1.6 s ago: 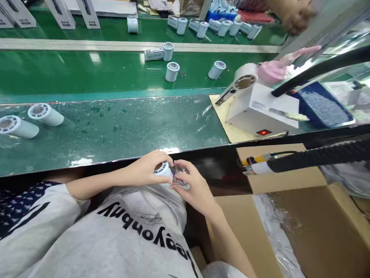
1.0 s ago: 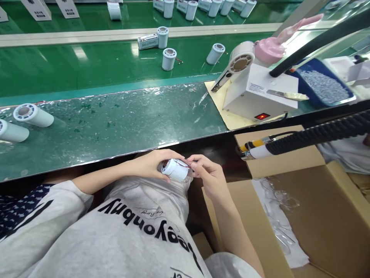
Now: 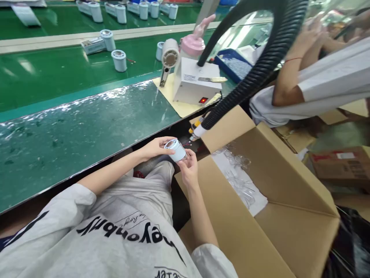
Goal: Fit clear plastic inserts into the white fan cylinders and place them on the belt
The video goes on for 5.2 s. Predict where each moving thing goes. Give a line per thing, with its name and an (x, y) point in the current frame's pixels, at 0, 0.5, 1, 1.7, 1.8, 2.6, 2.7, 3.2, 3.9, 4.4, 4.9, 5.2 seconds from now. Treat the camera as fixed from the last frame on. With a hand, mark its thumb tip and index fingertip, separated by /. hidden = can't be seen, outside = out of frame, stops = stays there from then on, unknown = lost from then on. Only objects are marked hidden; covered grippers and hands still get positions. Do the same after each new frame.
white fan cylinder with wires: (176, 150) (181, 146) (160, 173) (150, 175) (150, 175) (152, 176) (152, 177) (153, 174) (157, 178) (166, 170) (186, 143) (179, 146)
clear plastic insert: (183, 155) (187, 152) (169, 175) (159, 176) (159, 176) (161, 178) (162, 178) (160, 175) (162, 179) (172, 172) (189, 146) (183, 149)
left hand: (178, 156)/(179, 141) (184, 153)/(183, 138) (154, 188)/(171, 162) (145, 192)/(161, 162) (145, 191)/(161, 162) (145, 193)/(162, 166) (146, 192)/(162, 166) (150, 187)/(159, 161) (149, 193)/(162, 160) (161, 184)/(171, 156) (188, 143)/(184, 136) (181, 147)/(175, 139)
right hand: (178, 160)/(184, 151) (183, 157)/(188, 149) (164, 186)/(168, 170) (160, 182)/(160, 166) (161, 180)/(161, 166) (166, 162)/(151, 182) (166, 161)/(150, 184) (158, 188)/(159, 173) (160, 191)/(158, 171) (168, 184)/(171, 164) (187, 148)/(187, 139) (182, 151)/(182, 140)

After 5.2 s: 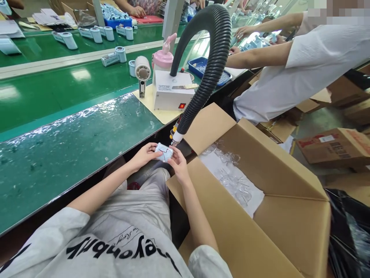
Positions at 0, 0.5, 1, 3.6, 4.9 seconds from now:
white fan cylinder with wires: (164, 153) (161, 161) (159, 160) (114, 185) (125, 182)
clear plastic insert: (168, 155) (165, 164) (161, 165) hidden hidden
left hand: (165, 154)/(161, 147) (162, 166)/(164, 149) (155, 156)/(160, 146) (114, 169)/(117, 175) (125, 196)/(134, 170)
right hand: (166, 158)/(168, 147) (155, 170)/(162, 152) (153, 167)/(165, 157) (221, 158)/(227, 167) (131, 182)/(135, 183)

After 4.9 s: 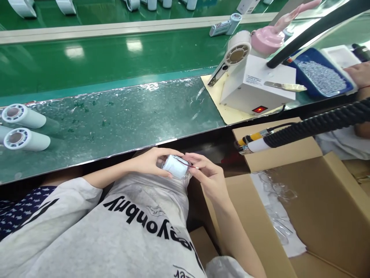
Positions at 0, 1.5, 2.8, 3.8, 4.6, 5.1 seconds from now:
white fan cylinder with wires: (176, 166) (177, 174) (177, 166) (175, 165) (173, 164) (172, 165)
clear plastic insert: (184, 170) (186, 176) (273, 222) hidden hidden hidden
left hand: (174, 179)/(185, 158) (169, 187)/(188, 163) (178, 172)/(181, 158) (181, 157)/(179, 156) (181, 167)/(180, 162) (174, 181)/(180, 161)
right hand: (186, 170)/(187, 171) (190, 172)/(186, 166) (281, 240)/(296, 240) (282, 213)/(285, 217) (184, 173)/(181, 170) (186, 169)/(181, 172)

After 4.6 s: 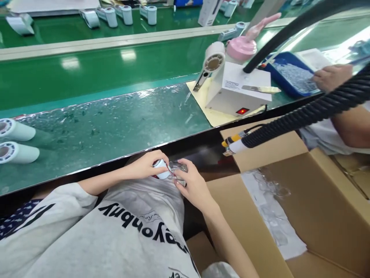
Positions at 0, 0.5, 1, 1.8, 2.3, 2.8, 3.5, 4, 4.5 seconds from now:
white fan cylinder with wires: (162, 169) (160, 170) (161, 173) (162, 176) (163, 179) (165, 179) (164, 179) (165, 180) (167, 182)
clear plastic insert: (178, 173) (170, 174) (169, 176) (170, 179) (172, 180) (173, 181) stops
left hand: (169, 171)/(168, 166) (163, 186)/(169, 165) (161, 187)/(170, 165) (158, 192)/(172, 163) stops
right hand: (174, 177)/(171, 174) (174, 173)/(170, 176) (173, 169)/(170, 178) (167, 189)/(171, 171) (171, 185)/(173, 171) (176, 171)/(174, 174) (179, 175)/(165, 181) (171, 191)/(170, 170) (171, 191)/(168, 171)

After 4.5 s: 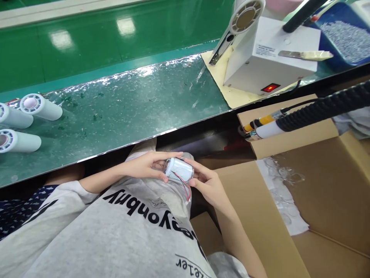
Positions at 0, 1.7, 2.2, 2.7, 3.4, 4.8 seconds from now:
white fan cylinder with wires: (179, 171) (73, 41) (77, 43) stops
white fan cylinder with wires: (42, 107) hidden (19, 120) (125, 143) (165, 156) (170, 167)
clear plastic insert: (185, 172) (77, 46) (82, 49) stops
clear plastic insert: hidden hidden hidden (198, 170) (178, 157) (182, 168)
left hand: (170, 184)/(187, 155) (93, 43)/(84, 36) (66, 107)/(46, 108) (136, 120)/(145, 139) (168, 172)/(177, 149) (165, 184)/(182, 151)

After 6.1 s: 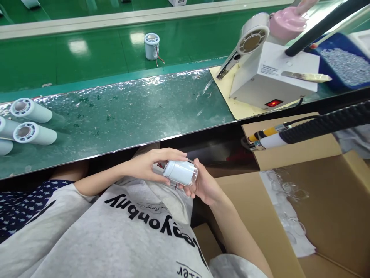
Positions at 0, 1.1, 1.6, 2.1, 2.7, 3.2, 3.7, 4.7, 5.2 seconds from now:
white fan cylinder with wires: (180, 171) hidden (180, 161) (173, 158) (178, 164) (182, 167) (182, 163) (183, 168) (183, 170)
clear plastic insert: (190, 175) outside hidden hidden hidden hidden hidden hidden hidden
clear plastic insert: hidden hidden hidden hidden (195, 166) (193, 170) (191, 167) (193, 171) (194, 174)
right hand: (189, 153)/(175, 174) outside (304, 237)/(303, 239) unknown

